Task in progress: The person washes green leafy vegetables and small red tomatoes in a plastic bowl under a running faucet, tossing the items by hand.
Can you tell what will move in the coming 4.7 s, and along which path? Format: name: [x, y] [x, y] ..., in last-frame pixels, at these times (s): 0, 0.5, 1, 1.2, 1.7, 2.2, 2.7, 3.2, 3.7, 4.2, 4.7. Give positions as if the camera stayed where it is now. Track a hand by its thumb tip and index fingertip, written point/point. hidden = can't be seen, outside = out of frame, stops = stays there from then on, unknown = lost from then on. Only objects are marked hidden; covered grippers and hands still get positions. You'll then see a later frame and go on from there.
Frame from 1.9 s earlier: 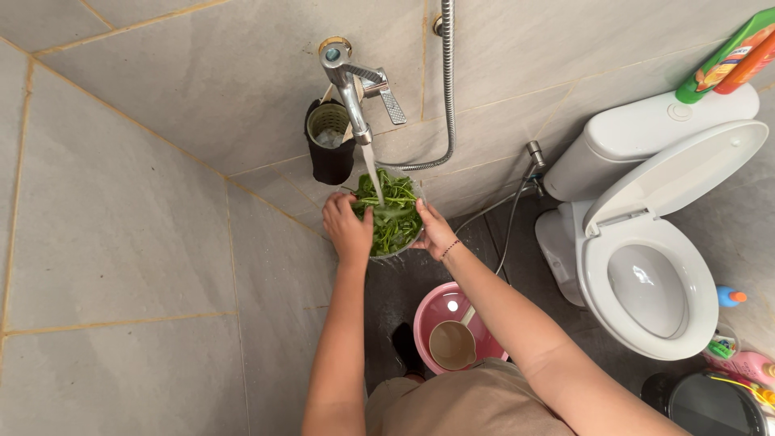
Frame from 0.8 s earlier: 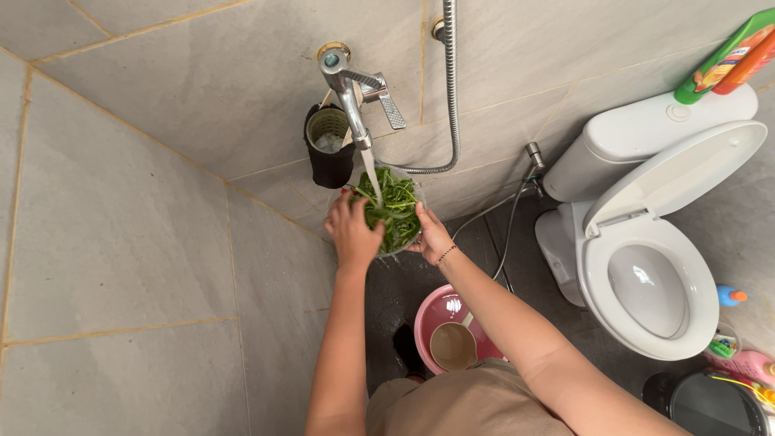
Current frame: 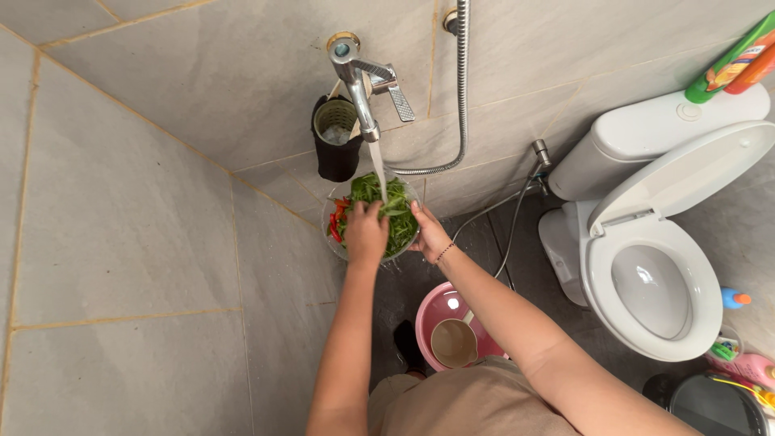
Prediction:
clear plastic bowl: [372, 218] [382, 212] [380, 213] [382, 213] [386, 213] [386, 211] [388, 212] [390, 210] [395, 212] stops
left hand: [387, 217]/[380, 202] [385, 203]/[369, 185] [404, 219]/[389, 195] [406, 226]/[400, 204] [365, 202]/[361, 187] [335, 211]/[320, 202] [350, 228]/[361, 230] [354, 232]/[363, 230] [357, 232]/[368, 230] [357, 239]/[368, 236] [359, 237]/[371, 236]
right hand: [415, 201]/[408, 201] [427, 199]/[417, 200] [426, 203]/[416, 202] [426, 204]/[416, 201] [432, 200]/[418, 200] [435, 197]/[419, 199] [432, 194]/[424, 201] [412, 239]/[415, 236] [396, 222]/[385, 202] [405, 211]/[397, 200] [392, 220]/[386, 207]

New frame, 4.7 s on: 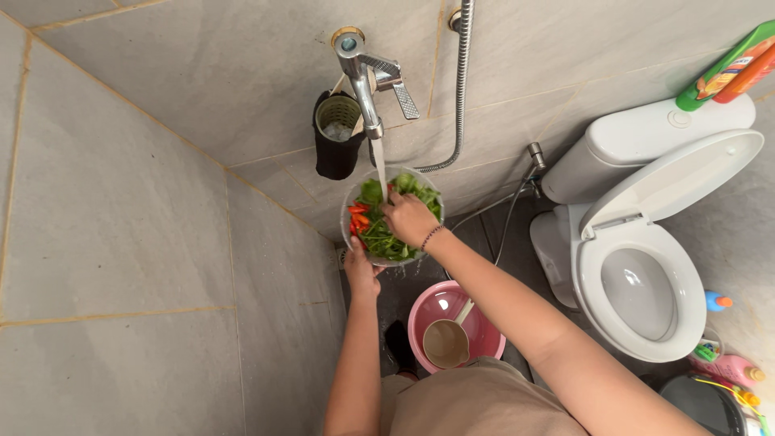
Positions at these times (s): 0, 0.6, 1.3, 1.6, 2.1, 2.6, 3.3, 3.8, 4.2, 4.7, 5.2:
red tomato: [391, 189] [389, 188] [392, 192] [393, 193] [391, 189] [379, 193] [397, 174] [397, 168] [380, 174] [377, 168] [385, 169]
right hand: [386, 220]/[381, 206] [381, 204]/[378, 201] [397, 206]/[402, 191] [393, 207]/[398, 181] [389, 209]/[390, 182] [379, 213]/[373, 187] [388, 172]/[406, 161] [391, 179]/[402, 159] [394, 189]/[394, 173] [394, 212]/[388, 196] [385, 237]/[376, 202]

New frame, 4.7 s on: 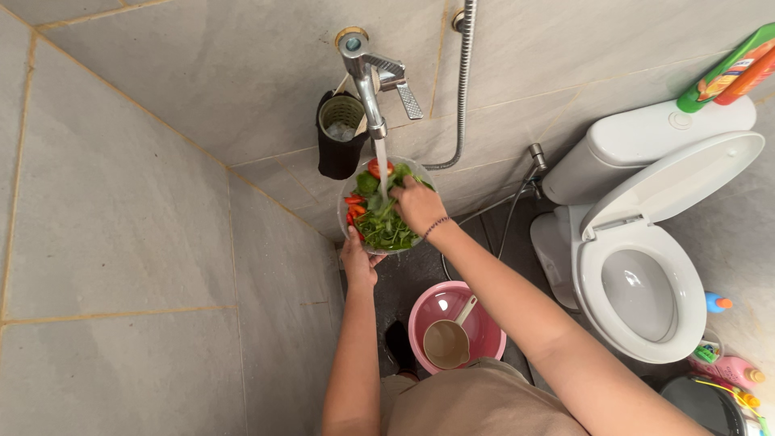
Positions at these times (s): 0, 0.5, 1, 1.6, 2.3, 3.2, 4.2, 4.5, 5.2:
red tomato: [380, 168] [388, 169] [396, 166] [400, 164] [392, 164] [374, 169] [389, 170] [388, 171] [373, 178]
right hand: [396, 212]/[391, 196] [387, 237]/[378, 202] [401, 224]/[380, 215] [392, 210]/[389, 189] [400, 239]/[379, 200] [400, 222]/[387, 178] [411, 206]/[410, 185] [407, 205]/[405, 183] [439, 125]/[437, 104]

